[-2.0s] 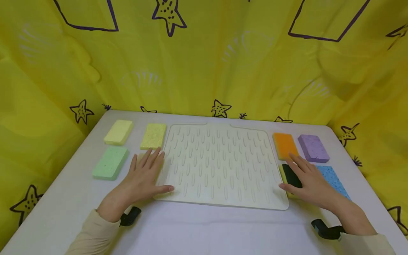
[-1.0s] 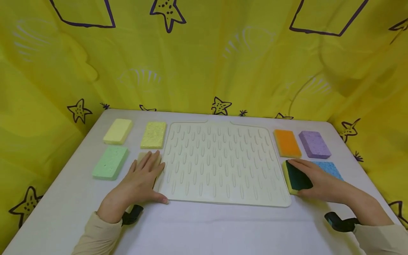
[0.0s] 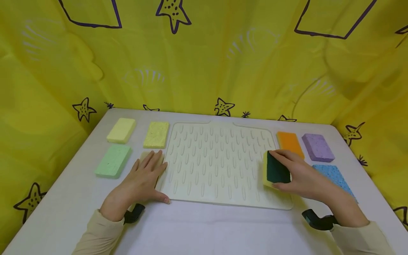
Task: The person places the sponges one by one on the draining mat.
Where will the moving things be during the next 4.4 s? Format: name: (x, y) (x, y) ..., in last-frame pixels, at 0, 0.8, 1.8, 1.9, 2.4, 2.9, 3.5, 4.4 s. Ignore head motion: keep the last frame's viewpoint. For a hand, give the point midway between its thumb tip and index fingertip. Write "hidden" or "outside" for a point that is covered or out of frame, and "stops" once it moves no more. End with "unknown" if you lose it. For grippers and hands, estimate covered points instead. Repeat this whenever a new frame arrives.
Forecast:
green and yellow sponge: (277, 169) (254, 169) (215, 175) (212, 175) (197, 174) (184, 173) (176, 174) (173, 176)
right hand: (272, 168) (250, 169) (212, 175) (209, 174) (194, 173) (182, 173) (172, 176) (168, 179)

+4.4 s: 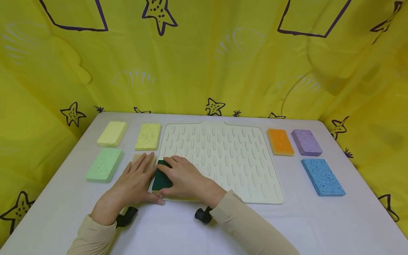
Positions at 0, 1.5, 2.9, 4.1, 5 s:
right hand: (160, 180) (200, 167) (254, 164) (292, 168) (305, 173)

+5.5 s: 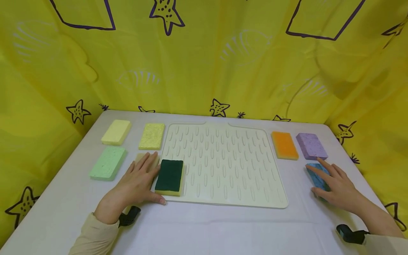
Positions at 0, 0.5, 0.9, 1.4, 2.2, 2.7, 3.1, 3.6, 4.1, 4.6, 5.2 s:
blue sponge: (323, 179) (323, 179) (322, 179) (323, 178) (315, 174) (309, 172) (304, 169) (300, 167) (295, 167) (290, 167) (280, 164)
right hand: (313, 178) (315, 177) (315, 180) (317, 178) (308, 173) (300, 175) (299, 174) (294, 172) (288, 171) (282, 170) (273, 169)

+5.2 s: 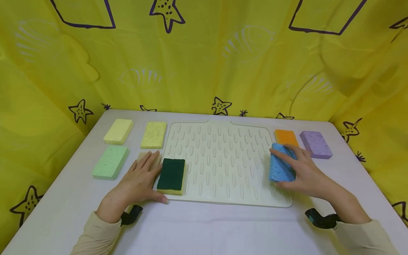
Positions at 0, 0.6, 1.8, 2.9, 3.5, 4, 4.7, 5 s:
blue sponge: (283, 163) (271, 163) (243, 166) (217, 173) (207, 175) stops
right hand: (276, 168) (264, 169) (236, 172) (210, 177) (202, 178) (203, 180) (218, 169) (228, 164)

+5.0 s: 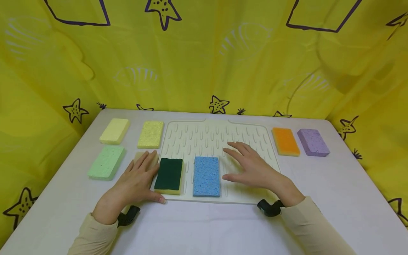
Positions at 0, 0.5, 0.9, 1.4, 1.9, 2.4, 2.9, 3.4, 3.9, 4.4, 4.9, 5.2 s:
right hand: (226, 163) (245, 157) (258, 152) (268, 146) (275, 141) (278, 139) stops

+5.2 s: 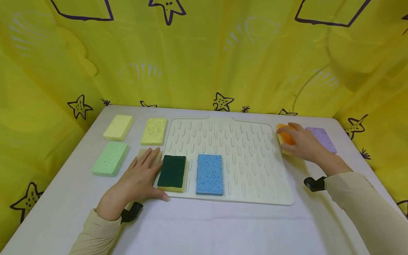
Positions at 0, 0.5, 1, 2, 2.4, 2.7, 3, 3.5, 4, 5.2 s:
orange sponge: (288, 138) (286, 140) (279, 144) (275, 151) (270, 155) (266, 158) (263, 161) (256, 166) (250, 171) (245, 175)
right hand: (284, 139) (280, 143) (273, 150) (269, 157) (264, 161) (260, 163) (256, 167) (250, 171) (243, 177) (237, 182)

